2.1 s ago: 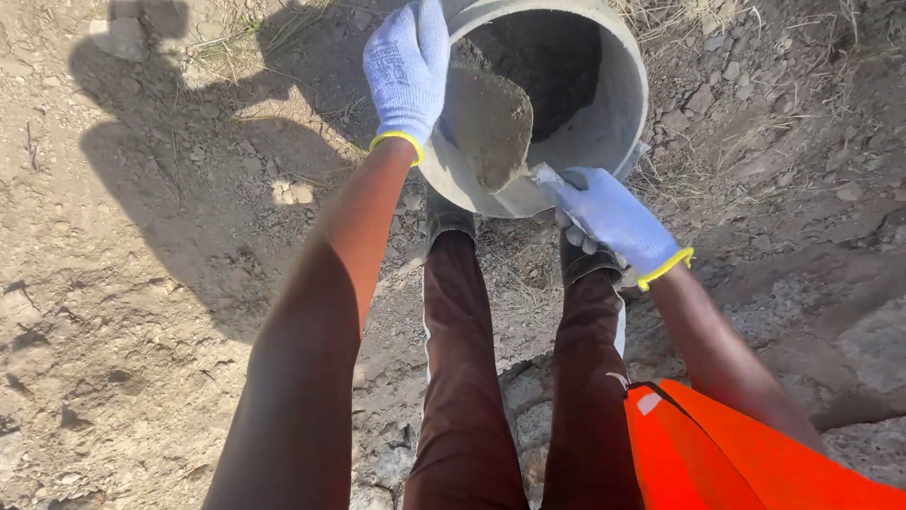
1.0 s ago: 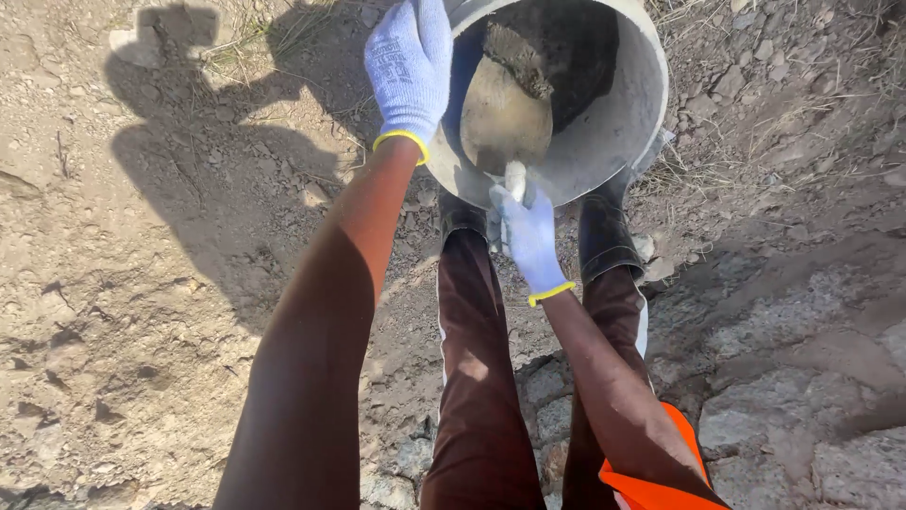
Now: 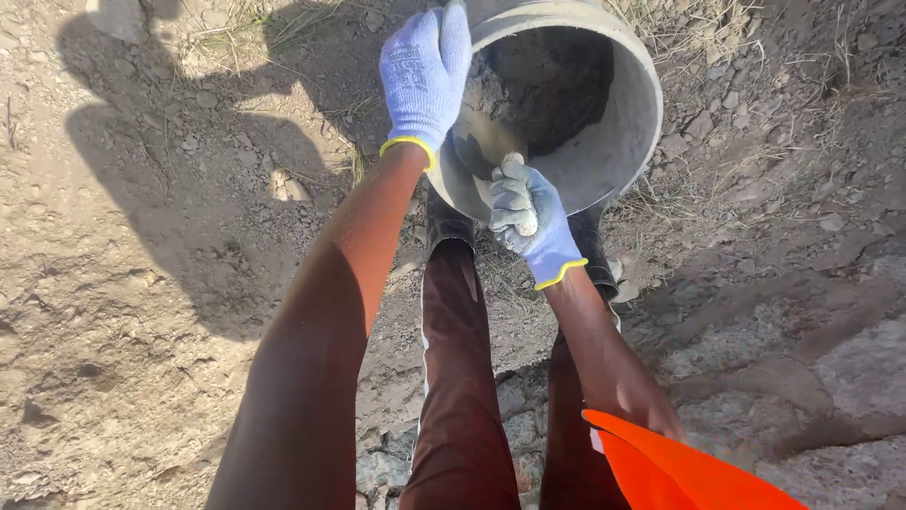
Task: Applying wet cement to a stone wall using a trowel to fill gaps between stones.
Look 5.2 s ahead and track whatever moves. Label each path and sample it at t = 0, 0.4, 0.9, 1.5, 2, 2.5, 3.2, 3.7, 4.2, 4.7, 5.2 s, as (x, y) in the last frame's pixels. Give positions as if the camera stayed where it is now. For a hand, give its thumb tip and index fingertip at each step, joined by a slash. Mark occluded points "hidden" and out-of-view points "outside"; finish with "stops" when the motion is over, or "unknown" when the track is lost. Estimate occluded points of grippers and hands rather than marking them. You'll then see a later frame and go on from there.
grey mortar bucket: (541, 102) (543, 106) (534, 116) (525, 130) (527, 135) (529, 130) (529, 129) (530, 128) (532, 129) (529, 134) (525, 137)
trowel with white handle: (495, 146) (567, 117) (559, 177) (585, 124) (585, 125) (589, 122) (586, 114) stops
left hand: (452, 16)/(449, 48) (455, 16)/(456, 37) (451, 19)/(448, 47) (451, 30)/(448, 57) (454, 30)/(450, 55) (454, 32)/(452, 53) (457, 30)/(455, 53) (458, 30)/(456, 51) (457, 32)/(451, 59) (448, 23)/(441, 58) (452, 32)/(442, 65)
right hand: (508, 172)/(519, 181) (537, 187)/(547, 189) (547, 262)/(568, 239) (619, 181)/(619, 176) (638, 185)/(618, 168) (641, 186)/(619, 167) (635, 178)/(619, 155) (634, 179)/(620, 156) (626, 181)/(621, 154) (617, 172)/(608, 154) (624, 180)/(607, 149)

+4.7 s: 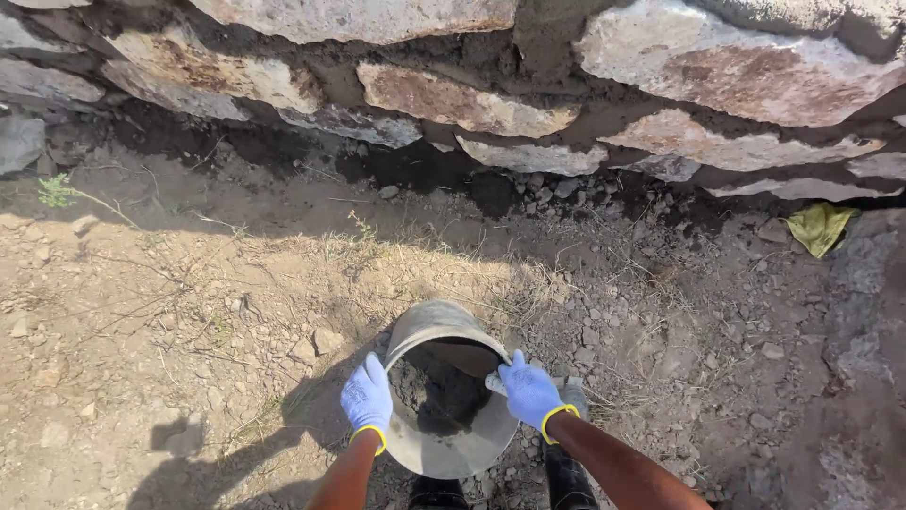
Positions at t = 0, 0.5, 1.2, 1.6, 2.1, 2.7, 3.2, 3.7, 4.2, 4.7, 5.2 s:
grey mortar bucket: (447, 390) (446, 393) (447, 387) (458, 379) (576, 399) (778, 440) (841, 433) (843, 436) (865, 433) (867, 426) (870, 433)
trowel with white handle: (477, 366) (478, 366) (472, 357) (474, 359) (569, 369) (746, 435) (808, 428) (805, 435) (819, 428) (813, 422) (816, 430)
left hand: (370, 354)/(378, 371) (373, 357)/(381, 374) (392, 420)/(381, 429) (380, 411)/(360, 418) (482, 410)/(464, 408) (702, 397)/(694, 388) (761, 371)/(744, 359) (756, 378)/(739, 365) (775, 377)/(758, 366) (788, 375)/(771, 362) (820, 365)/(815, 358)
right hand: (520, 387)/(509, 379) (527, 391)/(507, 376) (514, 387)/(503, 371) (501, 381)/(500, 371) (596, 402)/(593, 395) (755, 494)/(750, 486) (824, 448)/(804, 465) (813, 471)/(805, 469) (830, 465)/(814, 462) (823, 462)/(812, 468) (816, 466)/(809, 474)

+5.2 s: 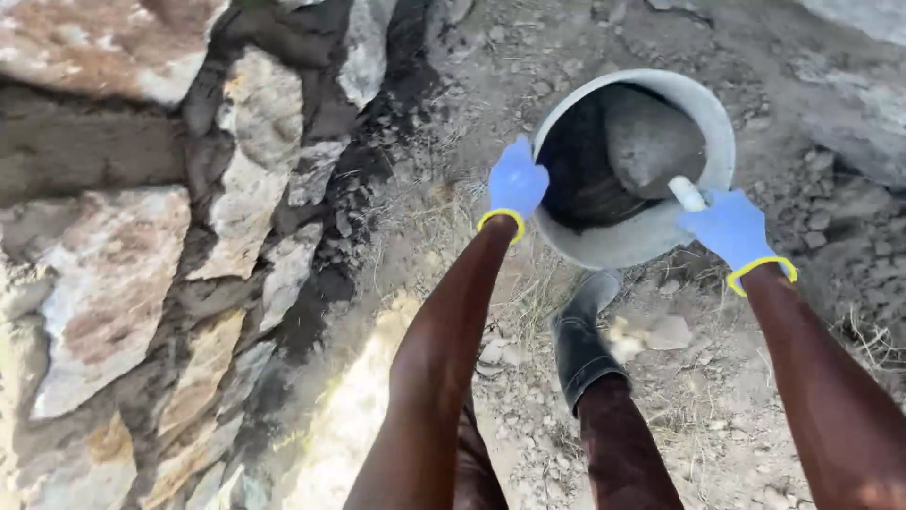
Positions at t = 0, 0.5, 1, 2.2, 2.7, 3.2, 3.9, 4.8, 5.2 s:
grey mortar bucket: (631, 169) (645, 97) stops
trowel with white handle: (658, 153) (662, 146) (671, 115) (628, 164) (638, 152) (637, 167) (453, 5) (692, 100) (618, 133)
left hand: (536, 159)/(536, 145) (307, 235)/(302, 234) (145, 220)/(150, 202) (160, 232)/(159, 203) (169, 229)/(166, 199) (158, 231)/(156, 201) (135, 240)/(160, 211) (164, 243)/(167, 208) (168, 233)/(171, 203)
right hand: (684, 200)/(703, 199) (672, 206)/(677, 200) (679, 161)/(673, 150) (630, 220)/(627, 218) (597, 219)/(596, 221) (574, 227)/(574, 224) (395, 54)/(382, 44) (709, 146)/(697, 156) (623, 174)/(612, 166)

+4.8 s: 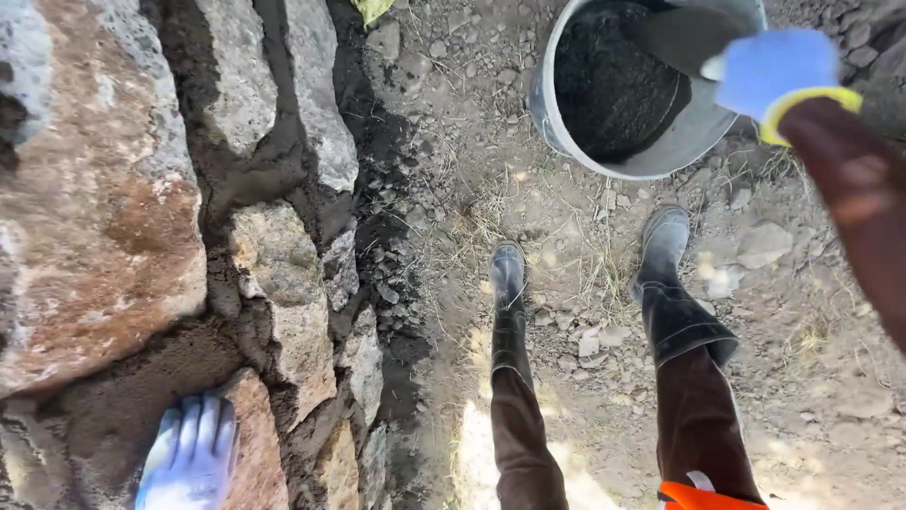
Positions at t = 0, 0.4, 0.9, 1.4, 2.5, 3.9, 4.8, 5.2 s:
trowel with white handle: (687, 45) (617, 111) (640, 110) (666, 125) (382, 163) (611, 104) (714, 134) (670, 128)
left hand: (236, 437)/(224, 402) (236, 430)/(226, 400) (234, 426)/(223, 398) (225, 424)/(224, 399) (220, 430)/(224, 398) (238, 422)/(227, 392) (250, 415)/(240, 402) (230, 417)/(223, 385)
right hand: (731, 84)/(719, 98) (644, 151)/(626, 146) (657, 183)/(656, 183) (636, 236)/(641, 232) (327, 288)/(334, 277) (637, 141)/(645, 135) (684, 246)/(673, 229) (656, 227)/(654, 206)

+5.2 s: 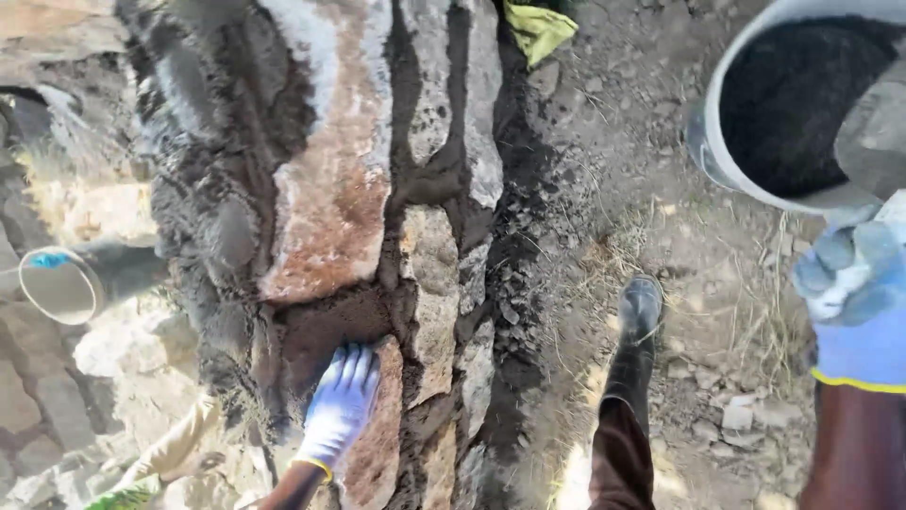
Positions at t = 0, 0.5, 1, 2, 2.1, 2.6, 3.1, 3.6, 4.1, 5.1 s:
trowel with white handle: (878, 163) (465, 85) (856, 171) (815, 139) (825, 149) outside (820, 198) (547, 199) outside (828, 162)
left hand: (377, 385)/(376, 358) (377, 380)/(375, 352) (374, 391)/(374, 367) (397, 379)/(391, 357) (395, 379)/(389, 356) (381, 386)/(377, 368) (375, 390)/(380, 365) (378, 383)/(378, 360) (385, 387)/(380, 365) (399, 381)/(392, 360)
right hand: (849, 274)/(849, 250) (451, 164)/(461, 158) (830, 288)/(858, 287) (850, 191)/(878, 200) (867, 202)/(888, 202) (905, 318)/(885, 300) (763, 282)/(762, 278) (484, 322)/(492, 313) outside (898, 204)/(892, 205)

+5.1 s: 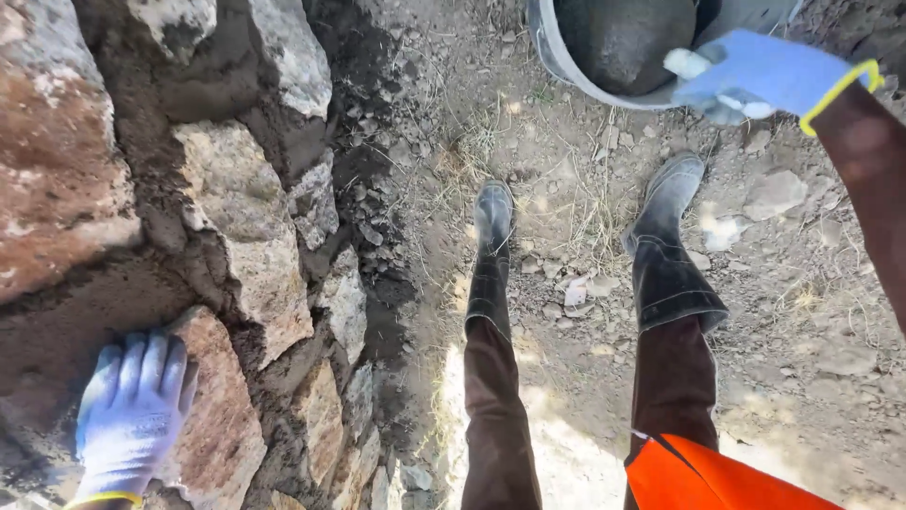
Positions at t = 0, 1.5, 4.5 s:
trowel with white handle: (637, 45) (551, 297) (750, 49)
left hand: (191, 360)/(172, 338) (169, 422)/(165, 403) (168, 423)/(158, 413)
right hand: (688, 92)/(684, 93) (505, 346)/(486, 347) (736, 189)/(726, 160)

